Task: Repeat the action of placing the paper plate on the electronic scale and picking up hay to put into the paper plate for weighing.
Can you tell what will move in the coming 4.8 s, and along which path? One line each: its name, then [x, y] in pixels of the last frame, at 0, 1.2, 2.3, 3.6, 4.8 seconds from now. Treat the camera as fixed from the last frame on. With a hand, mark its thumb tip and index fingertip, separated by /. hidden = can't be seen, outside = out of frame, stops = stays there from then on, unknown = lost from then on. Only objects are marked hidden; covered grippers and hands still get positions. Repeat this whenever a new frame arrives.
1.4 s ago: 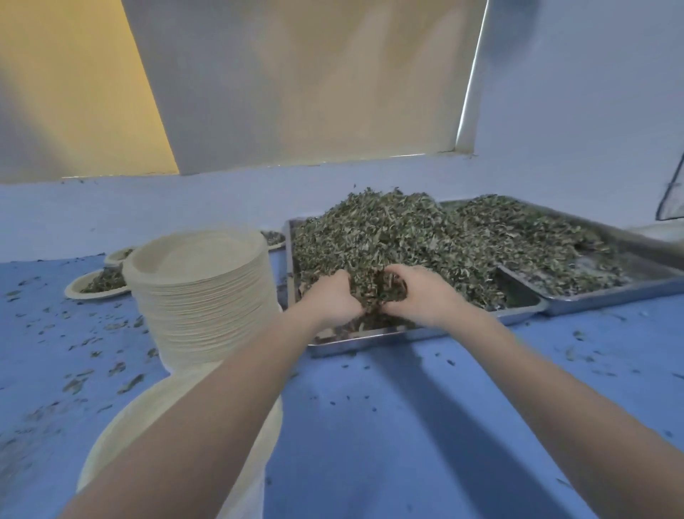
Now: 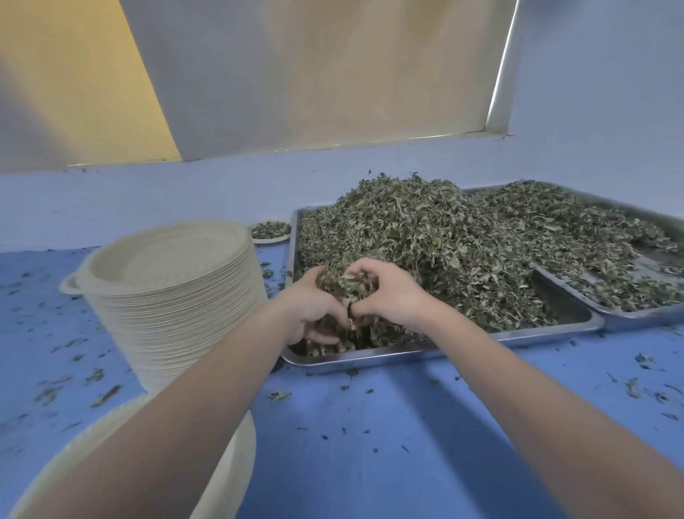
handful of dried hay: [344, 287] [176, 291] [157, 487] stops
small handful of dried hay: hidden hidden hidden [286, 249] [125, 372]
left hand: [350, 330]/[333, 267] [154, 384]/[200, 325] [190, 354]/[222, 320] [264, 288]/[287, 272] [115, 415]/[122, 402]
right hand: [349, 311]/[340, 275] [153, 342]/[143, 289] [164, 408]/[132, 374] [281, 273]/[257, 242] [68, 382]/[75, 353]

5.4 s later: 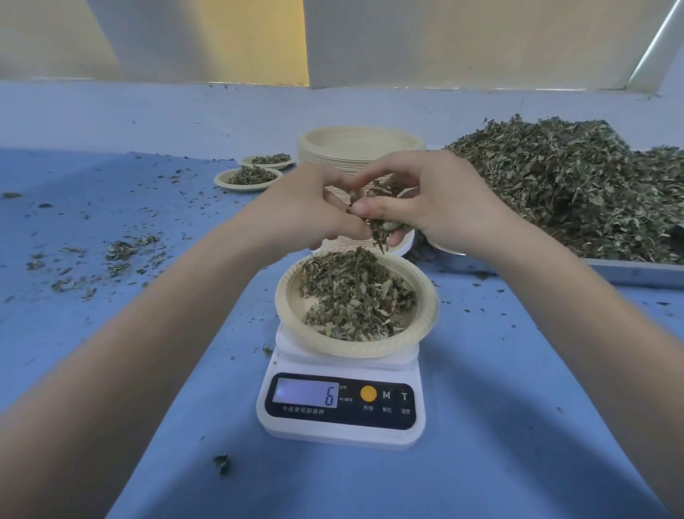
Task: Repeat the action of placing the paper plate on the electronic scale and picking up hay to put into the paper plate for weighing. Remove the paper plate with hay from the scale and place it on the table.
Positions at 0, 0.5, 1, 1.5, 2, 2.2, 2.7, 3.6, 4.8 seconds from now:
beige paper plate: [357, 302] [357, 302] [357, 302] [357, 302] [355, 303] [330, 282] [197, 204] [300, 175] hidden
handful of dried hay: [357, 300] [357, 300] [357, 300] [357, 300] [355, 294] [330, 273] [199, 201] [304, 177] hidden
small handful of dried hay: [378, 207] [381, 206] [485, 212] hidden hidden hidden hidden hidden hidden
left hand: [370, 232]/[372, 196] [371, 234]/[373, 219] [478, 226]/[472, 217] [446, 249]/[450, 219] [274, 274]/[278, 261] [244, 267]/[255, 261] [137, 215]/[136, 216] [286, 201]/[278, 190] [295, 81]/[309, 71]
right hand: [349, 208]/[348, 186] [350, 204]/[353, 191] [466, 213]/[459, 204] [422, 226]/[400, 208] [413, 361]/[386, 255] [389, 332]/[373, 231] [243, 210]/[264, 195] [307, 190]/[303, 192] [308, 75]/[307, 69]

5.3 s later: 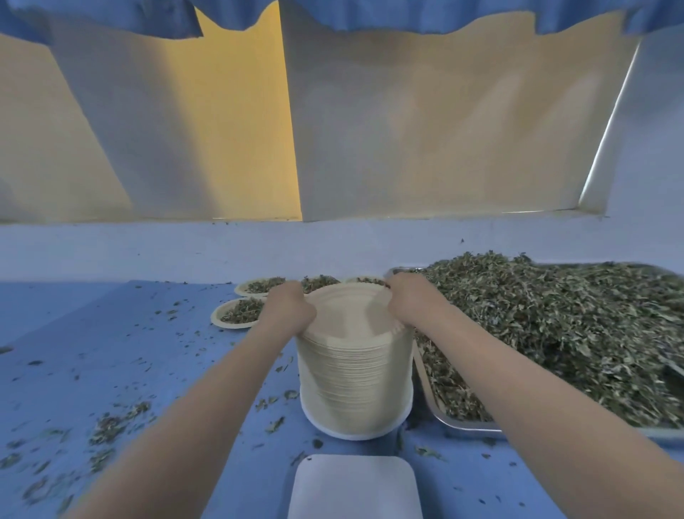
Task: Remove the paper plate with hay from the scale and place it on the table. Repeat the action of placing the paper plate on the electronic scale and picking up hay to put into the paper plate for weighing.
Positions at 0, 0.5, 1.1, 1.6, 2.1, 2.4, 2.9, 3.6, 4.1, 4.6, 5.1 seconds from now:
beige paper plate: [354, 312] [361, 298] [367, 517] outside stops
handful of dried hay: hidden hidden hidden hidden hidden hidden [516, 381] [496, 346] [496, 298] [378, 434] [360, 518]
left hand: [299, 311]/[299, 310] [290, 290]/[301, 278] [297, 486]/[316, 489] [281, 468]/[280, 475] [284, 471]/[258, 436] [438, 445]/[416, 369] [487, 390]/[485, 346] [482, 365]/[479, 329] [475, 326]/[484, 299] [372, 473]/[395, 422] [312, 434]/[327, 420]
right hand: [403, 297]/[389, 289] [428, 276]/[414, 272] [434, 485]/[403, 478] [425, 443]/[409, 426] [426, 448]/[413, 426] [428, 426]/[427, 394] [540, 411]/[541, 360] [495, 366]/[488, 341] [487, 327]/[481, 296] [377, 472]/[363, 427] [384, 449]/[381, 445]

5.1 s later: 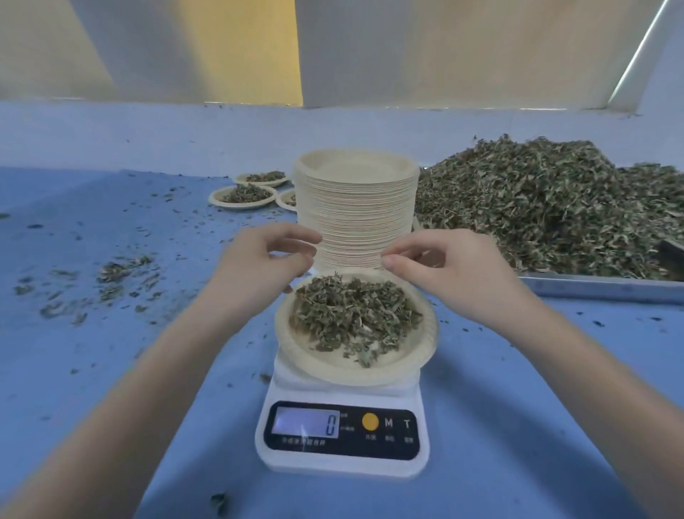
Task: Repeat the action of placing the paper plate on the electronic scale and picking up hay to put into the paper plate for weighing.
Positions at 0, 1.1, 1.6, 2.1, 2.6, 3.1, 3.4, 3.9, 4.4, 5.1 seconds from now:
left hand: [310, 251]/[326, 236] [260, 253]/[280, 239] [328, 287]/[318, 225] [337, 284]/[335, 253] [343, 291]/[325, 227] [324, 274]/[322, 245] [340, 298]/[345, 268] [336, 278]/[329, 234] [344, 284]/[345, 251] [356, 307]/[344, 274]
right hand: [381, 260]/[377, 259] [306, 291]/[296, 280] [320, 269]/[312, 262] [307, 253]/[299, 247] [318, 252]/[309, 252] [307, 243]/[314, 245] [332, 194]/[343, 233] [328, 236]/[325, 244] [311, 253]/[305, 252] [332, 253]/[311, 247]

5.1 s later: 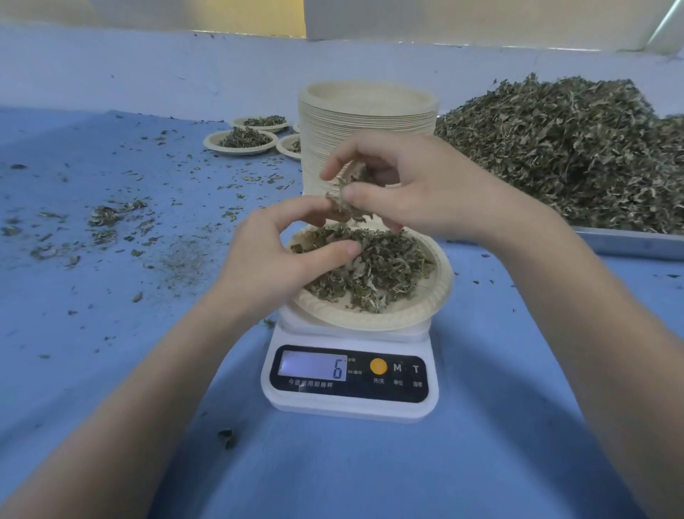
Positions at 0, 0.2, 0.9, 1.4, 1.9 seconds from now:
left hand: [369, 250]/[356, 214] [374, 252]/[354, 175] [374, 201]/[371, 176] [487, 186]/[479, 187] [449, 186]/[454, 188]
right hand: [344, 190]/[320, 182] [341, 212]/[323, 189] [342, 185]/[341, 176] [470, 162]/[470, 158] [443, 189]/[430, 200]

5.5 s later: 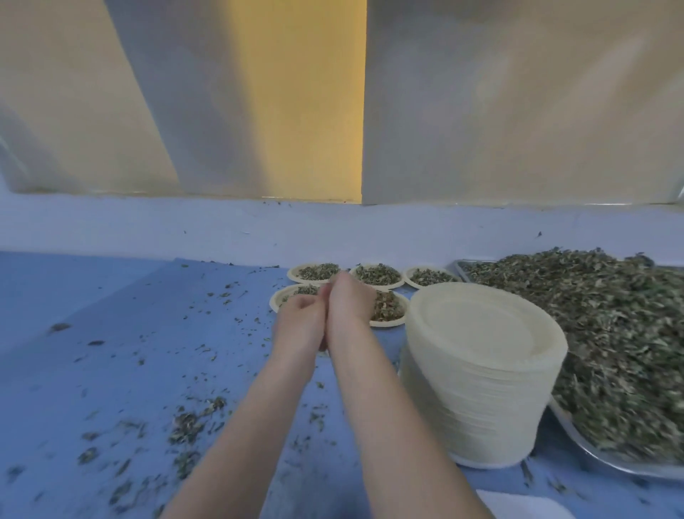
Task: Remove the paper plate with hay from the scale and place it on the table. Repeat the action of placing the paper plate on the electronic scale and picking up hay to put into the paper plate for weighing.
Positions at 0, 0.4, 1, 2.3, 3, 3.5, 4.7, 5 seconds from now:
beige paper plate: [485, 324] [485, 324] [501, 288] outside stops
handful of dried hay: hidden hidden hidden hidden hidden [668, 416] [631, 366] [661, 328]
left hand: [327, 296]/[333, 314] [416, 320]/[416, 334] [414, 283]/[429, 270] outside/[380, 476] outside/[645, 477] [642, 449]/[593, 381] [628, 398]/[612, 341] [657, 367]/[623, 299]
right hand: [335, 279]/[325, 283] [471, 313]/[448, 309] [564, 280]/[537, 274] outside/[628, 476] outside/[650, 458] outside [642, 393]/[612, 342] [665, 361]/[634, 306]

